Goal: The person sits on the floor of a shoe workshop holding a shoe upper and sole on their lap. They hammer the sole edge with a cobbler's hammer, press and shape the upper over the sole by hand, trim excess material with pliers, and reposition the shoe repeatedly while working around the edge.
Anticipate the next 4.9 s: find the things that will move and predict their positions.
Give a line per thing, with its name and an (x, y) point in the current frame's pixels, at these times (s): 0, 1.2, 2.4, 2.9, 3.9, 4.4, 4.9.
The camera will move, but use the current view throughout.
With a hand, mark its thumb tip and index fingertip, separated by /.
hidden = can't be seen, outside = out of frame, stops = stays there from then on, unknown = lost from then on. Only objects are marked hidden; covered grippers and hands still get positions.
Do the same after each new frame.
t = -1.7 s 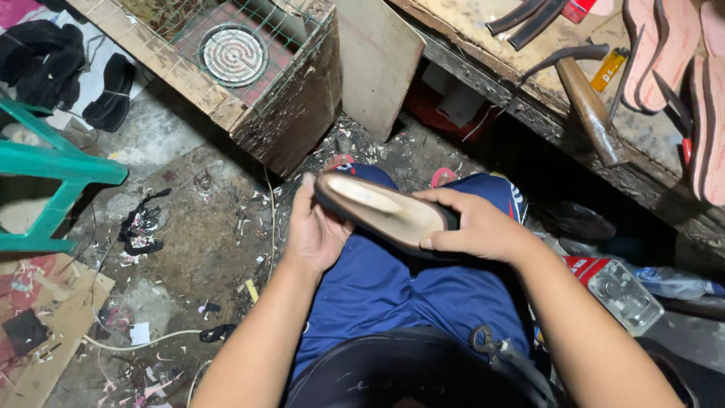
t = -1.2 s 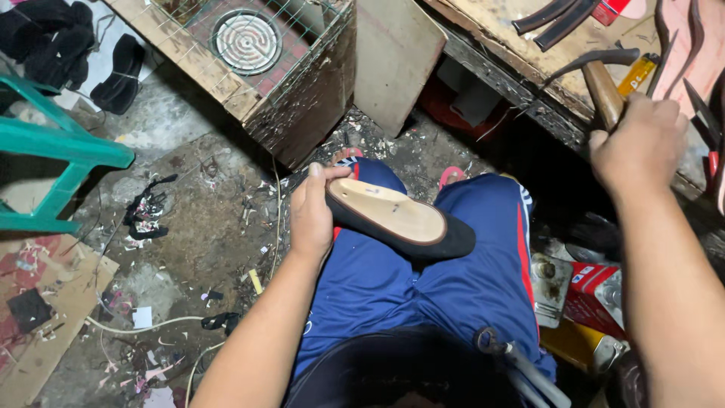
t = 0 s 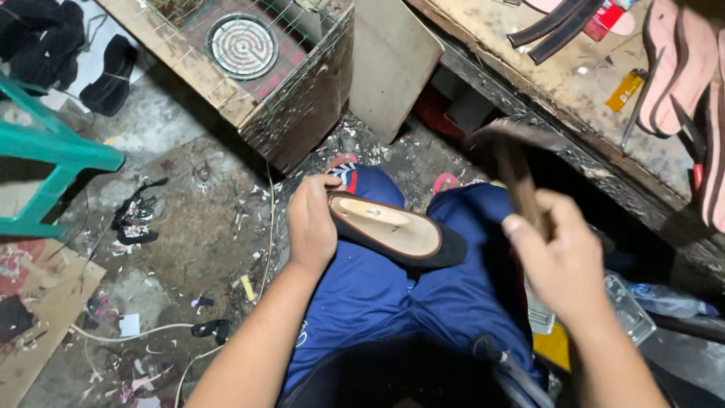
black shoe on a wooden last: (397, 231) (380, 268) (376, 270) (387, 290) (391, 264) (227, 192) (179, 143)
wooden-handled cobbler's hammer: (521, 187) (584, 104) stops
grey-handled pliers: (512, 372) hidden (417, 306) (453, 337) (521, 66) (474, 87) (334, 214)
left hand: (325, 185)/(335, 179) (337, 160)/(365, 179) (380, 190)/(393, 205) (399, 226)/(403, 234) (374, 291)/(409, 274) (258, 214)/(209, 189) (209, 160)/(152, 144)
right hand: (513, 226)/(529, 206) (422, 340)/(420, 293) (436, 311)/(368, 313) (479, 332)/(399, 323) (508, 51)/(491, 49) (464, 103)/(464, 83) (333, 219)/(330, 196)

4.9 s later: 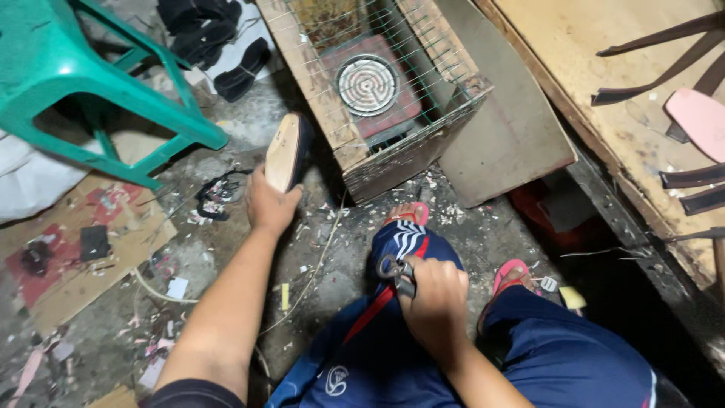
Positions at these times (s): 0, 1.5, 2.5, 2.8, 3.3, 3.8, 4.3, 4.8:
black shoe on a wooden last: (285, 159) (340, 85) (346, 86) (328, 91) (356, 249) (406, 272) (448, 337) (469, 355)
grey-handled pliers: (403, 278) (404, 292) (404, 294) (406, 292) (418, 278) (464, 304) outside outside
left hand: (304, 181)/(263, 153) (335, 104)/(308, 79) (306, 89)/(300, 92) (336, 119)/(307, 96) (338, 270)/(359, 237) (373, 243)/(421, 218) (461, 315)/(457, 301) (481, 329)/(470, 318)
right hand: (401, 282)/(406, 260) (402, 295)/(411, 271) (402, 301)/(410, 271) (405, 296)/(416, 270) (395, 293)/(414, 270) (428, 313)/(446, 288) outside/(451, 372) outside/(497, 390)

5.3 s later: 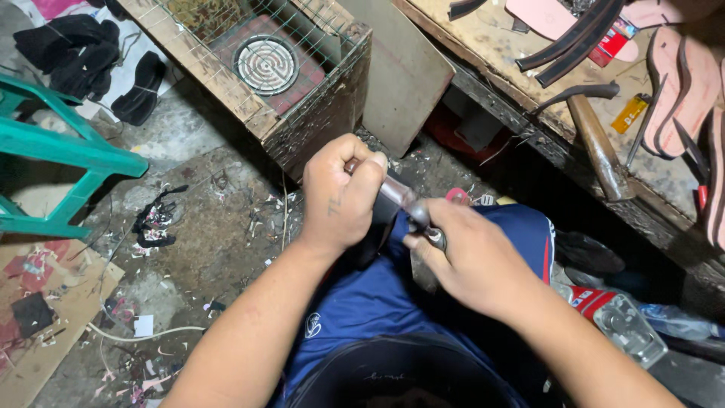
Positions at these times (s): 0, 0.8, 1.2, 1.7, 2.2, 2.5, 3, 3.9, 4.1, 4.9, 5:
black shoe on a wooden last: (379, 215) (391, 214) (393, 204) (405, 200) (401, 203) (403, 218) (363, 215) (377, 244) (392, 250) (364, 224) (355, 228)
grey-handled pliers: (428, 230) (446, 204) (438, 192) (448, 181) (440, 182) (449, 219) (459, 220) (421, 296) (425, 294) (392, 260) (382, 265)
left hand: (377, 157)/(370, 174) (404, 143)/(390, 160) (391, 122)/(379, 144) (414, 120)/(395, 138) (408, 119)/(387, 136) (415, 149)/(395, 164) (345, 145)/(347, 161) (373, 211)/(381, 213) (382, 219)/(386, 219) (360, 227)/(359, 190) (347, 245)/(350, 202)
right hand: (416, 249)/(421, 224) (431, 217)/(444, 199) (453, 188)/(453, 156) (469, 169)/(478, 132) (457, 189)/(461, 174) (450, 219)/(458, 196) (442, 241)/(438, 213) (417, 318)/(404, 291) (417, 316)/(409, 268) (393, 278)/(408, 268) (384, 282)/(402, 271)

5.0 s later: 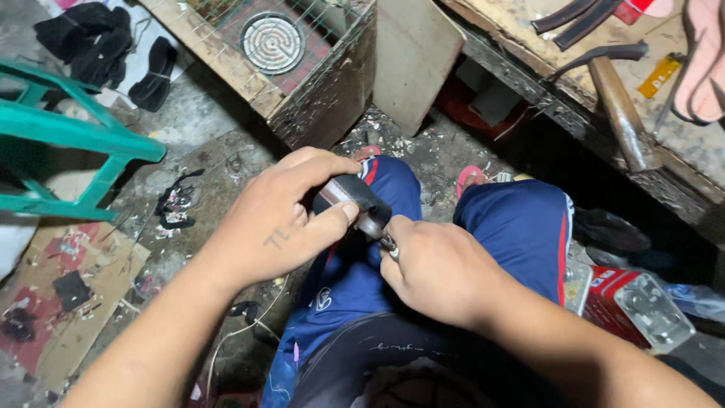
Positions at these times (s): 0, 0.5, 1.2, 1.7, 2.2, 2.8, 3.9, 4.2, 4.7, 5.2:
black shoe on a wooden last: (353, 202) (348, 207) (369, 220) (358, 215) (367, 220) (358, 219) (339, 210) (345, 212) (348, 220) (343, 218)
grey-handled pliers: (385, 240) (381, 262) (398, 241) (385, 239) (393, 244) (374, 249) (361, 272) (356, 270) (371, 279) (365, 284)
left hand: (346, 219)/(348, 175) (338, 223)/(349, 178) (362, 245)/(370, 193) (357, 232)/(358, 191) (360, 239)/(363, 199) (353, 236)/(350, 199) (323, 207)/(320, 179) (332, 212)/(328, 184) (336, 224)/(331, 189) (329, 225)/(315, 186)
right hand: (386, 257)/(405, 246) (372, 284)/(354, 265) (418, 267)/(413, 247) (394, 255)/(398, 234) (391, 268)/(406, 252) (368, 261)/(390, 243) (360, 297)/(341, 270) (358, 304)/(325, 282) (358, 295)/(359, 305) (345, 287)/(329, 290)

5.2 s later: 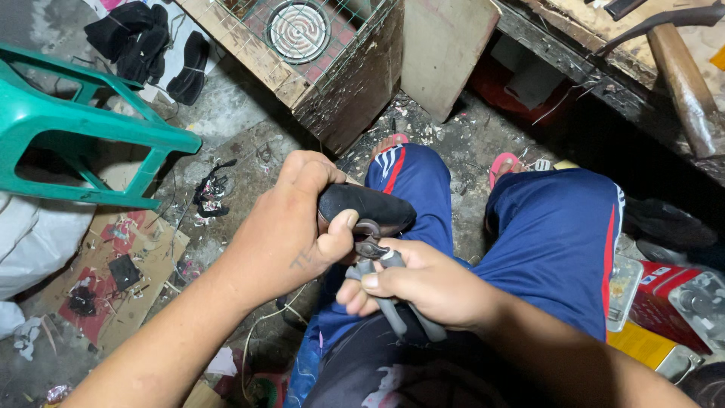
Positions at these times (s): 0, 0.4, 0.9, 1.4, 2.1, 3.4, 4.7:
black shoe on a wooden last: (365, 210) (364, 207) (451, 226) (465, 222) (472, 212) (466, 215) (473, 257)
wooden-handled cobbler's hammer: (682, 79) (682, 79) (682, 79) (682, 79) (497, 226) (701, 80) outside
grey-handled pliers: (386, 278) (360, 280) (517, 326) (536, 320) stops
left hand: (350, 217)/(336, 177) (346, 211)/(339, 174) (383, 212)/(393, 201) (410, 220)/(410, 202) (439, 232)/(426, 178) (428, 248)/(424, 185) (513, 252)/(523, 173)
right hand: (367, 279)/(351, 282) (350, 307)/(352, 305) (522, 353)/(506, 299) (643, 190)/(684, 153) (503, 273)/(511, 256) (675, 142)/outside (558, 230)/(567, 218)

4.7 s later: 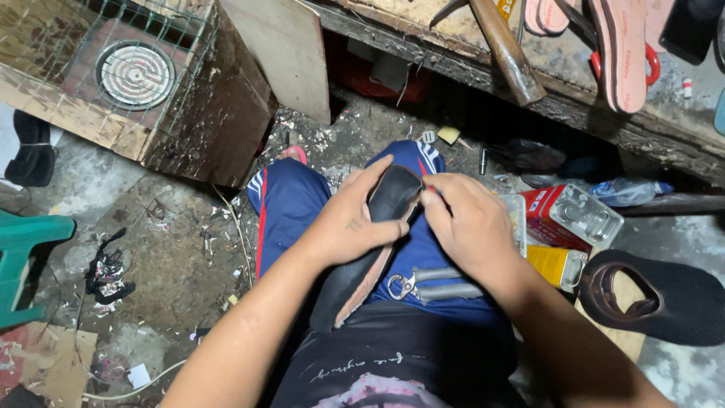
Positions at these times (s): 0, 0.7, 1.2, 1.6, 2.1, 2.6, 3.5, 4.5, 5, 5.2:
black shoe on a wooden last: (367, 247) (396, 231) (399, 219) (403, 212) (383, 246) (384, 246) (376, 279) (348, 260) (403, 226) (400, 218)
grey-handled pliers: (435, 286) (449, 224) (434, 215) (434, 217) (433, 223) (409, 261) (406, 285) (403, 288) (449, 296) (449, 296)
left hand: (400, 229)/(385, 155) (418, 224)/(429, 175) (415, 213)/(422, 174) (420, 210)/(428, 179) (420, 211)/(427, 184) (391, 261)/(394, 216) (387, 292)/(376, 244) (370, 258)/(350, 225) (399, 253)/(444, 198) (408, 226)/(430, 186)
right hand: (425, 197)/(428, 184) (443, 241)/(451, 211) (439, 233)/(443, 216) (436, 233)/(448, 224) (434, 241)/(445, 231) (413, 275)/(420, 261) (415, 291)/(415, 275) (408, 306)/(409, 265) (499, 110)/(541, 65) (508, 84)/(536, 52)

